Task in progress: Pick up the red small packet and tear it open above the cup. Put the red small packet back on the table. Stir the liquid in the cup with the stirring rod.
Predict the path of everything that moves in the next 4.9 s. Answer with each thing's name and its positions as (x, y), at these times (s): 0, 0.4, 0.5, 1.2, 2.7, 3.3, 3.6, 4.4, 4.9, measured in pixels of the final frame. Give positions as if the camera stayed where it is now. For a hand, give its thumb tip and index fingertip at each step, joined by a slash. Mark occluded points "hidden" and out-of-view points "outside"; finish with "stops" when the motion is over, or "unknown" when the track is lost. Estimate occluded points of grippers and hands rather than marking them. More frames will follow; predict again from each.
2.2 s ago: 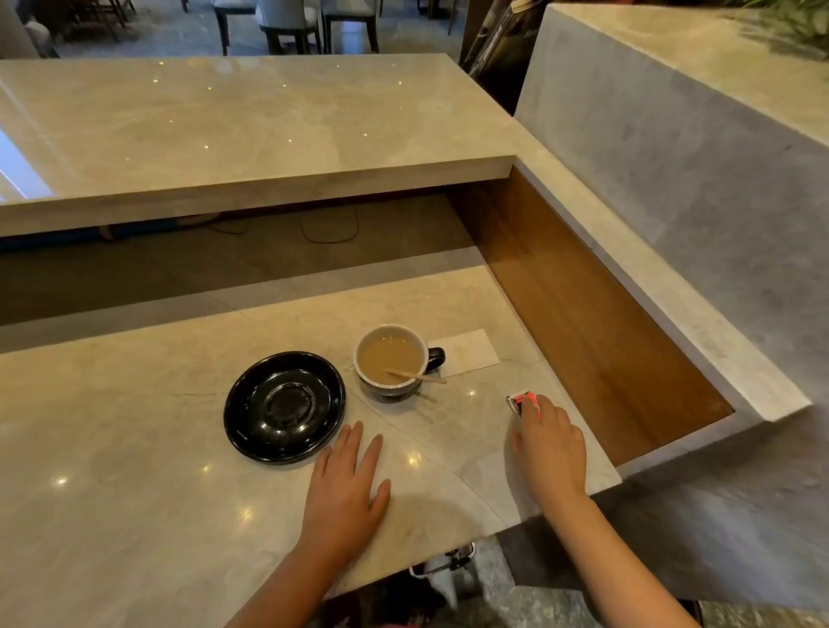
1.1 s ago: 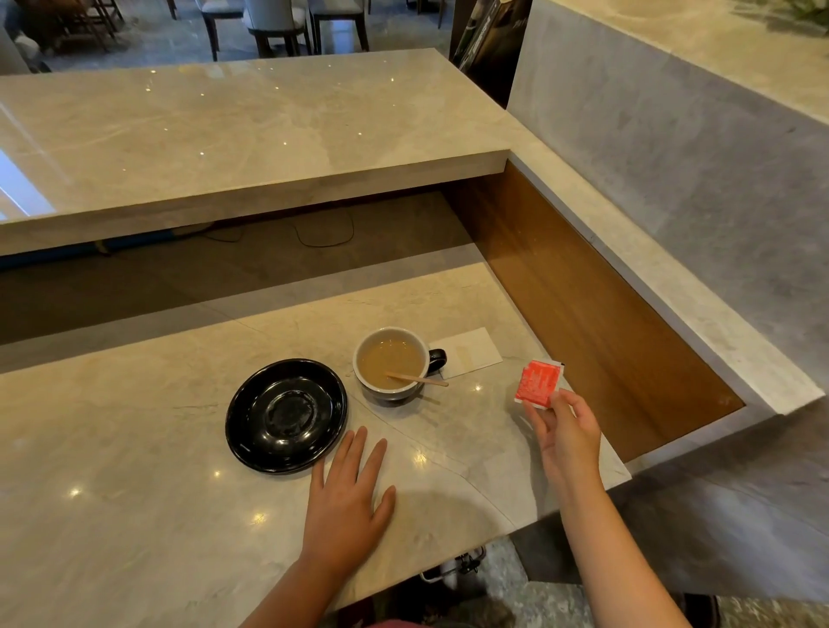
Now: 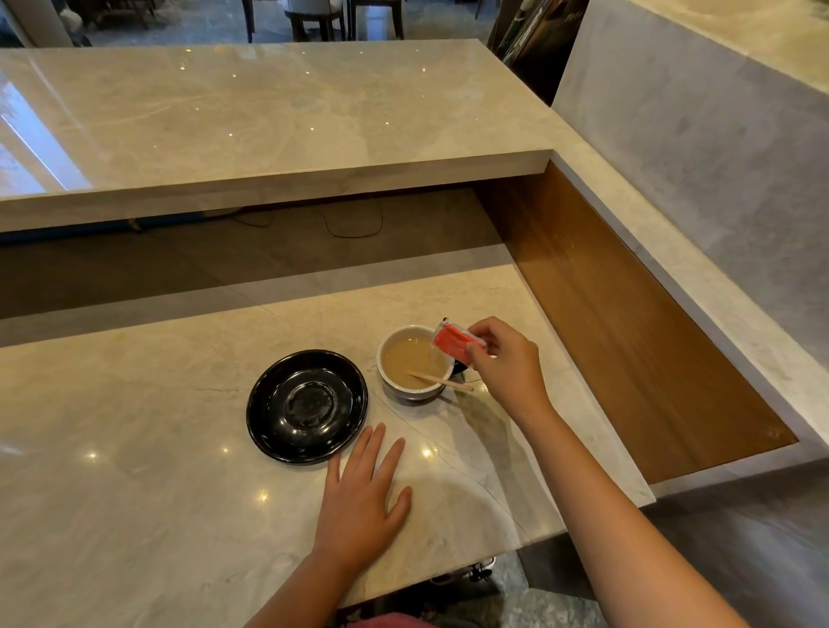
small red packet: (457, 342) (496, 339) (511, 340) (595, 407) (556, 415) stops
wooden stirring rod: (440, 381) (440, 381) (440, 381) (440, 381) (440, 381) (414, 356) (445, 352) (434, 346) (441, 368)
right hand: (470, 344)/(465, 338) (501, 351)/(506, 344) (512, 356)/(518, 351) (589, 422)/(587, 422) (465, 408)/(470, 370) (429, 354)/(421, 343) (468, 345)/(455, 347) (458, 344)/(446, 340) (463, 347)/(448, 353)

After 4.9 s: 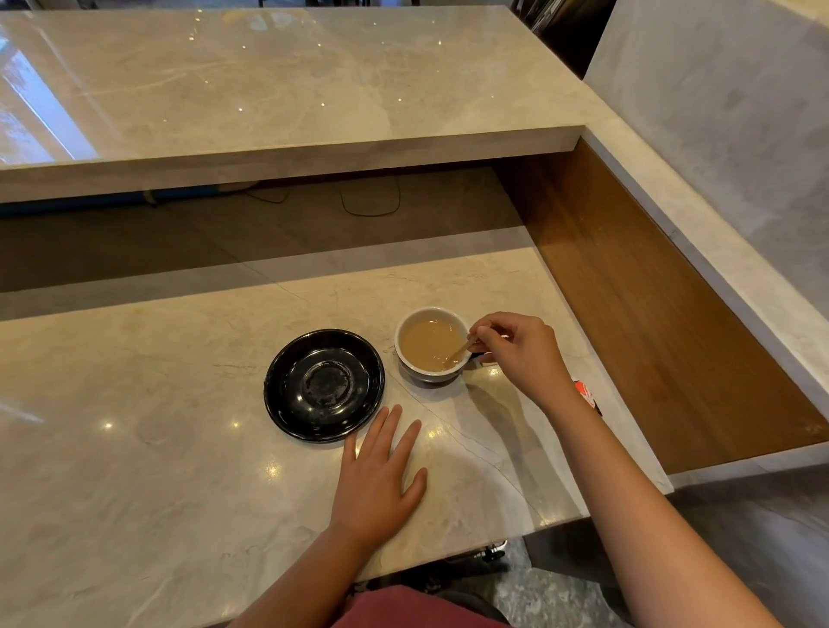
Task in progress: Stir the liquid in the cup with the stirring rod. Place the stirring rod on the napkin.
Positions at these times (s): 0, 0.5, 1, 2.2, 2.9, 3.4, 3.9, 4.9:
wooden stirring rod: (461, 351) (452, 336) (464, 350) (449, 351) (476, 344) (520, 329) (515, 345) (501, 364)
right hand: (485, 330)/(470, 336) (480, 337)/(465, 332) (486, 329)/(471, 335) (475, 335)/(460, 336) (506, 330)/(488, 332) (572, 324)/(556, 316) (530, 387)/(518, 363) (493, 393)/(494, 357)

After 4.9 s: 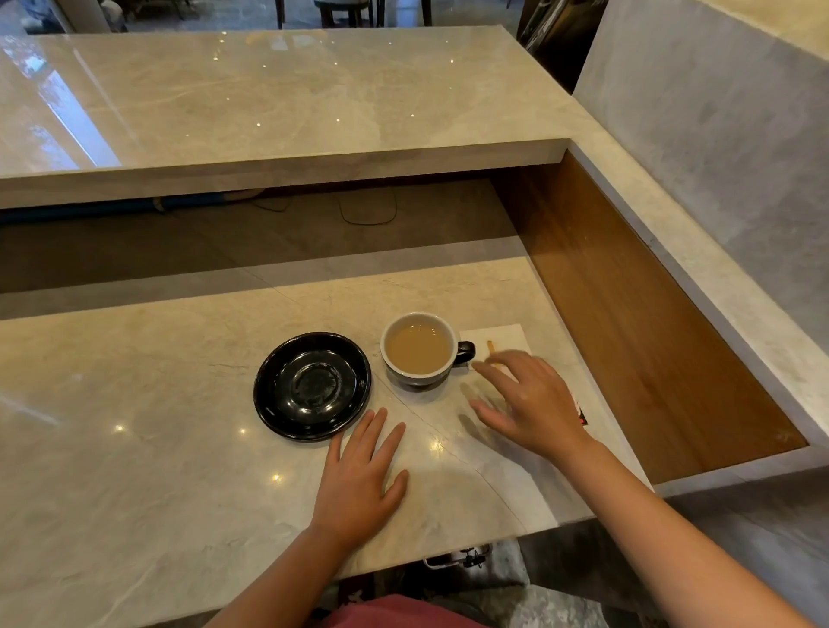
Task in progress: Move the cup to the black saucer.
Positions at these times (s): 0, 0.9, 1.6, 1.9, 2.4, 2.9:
black cup with white rim: (420, 350) (409, 348) (315, 347) (298, 363) (298, 370) (293, 372)
left hand: (404, 470)/(398, 424) (397, 474)/(395, 425) (396, 476)/(394, 426) (385, 484)/(387, 433) stops
right hand: (473, 397)/(476, 361) (405, 387)/(393, 313) (320, 388)/(290, 310) (305, 403)/(274, 329) (303, 410)/(275, 339) (295, 417)/(275, 337)

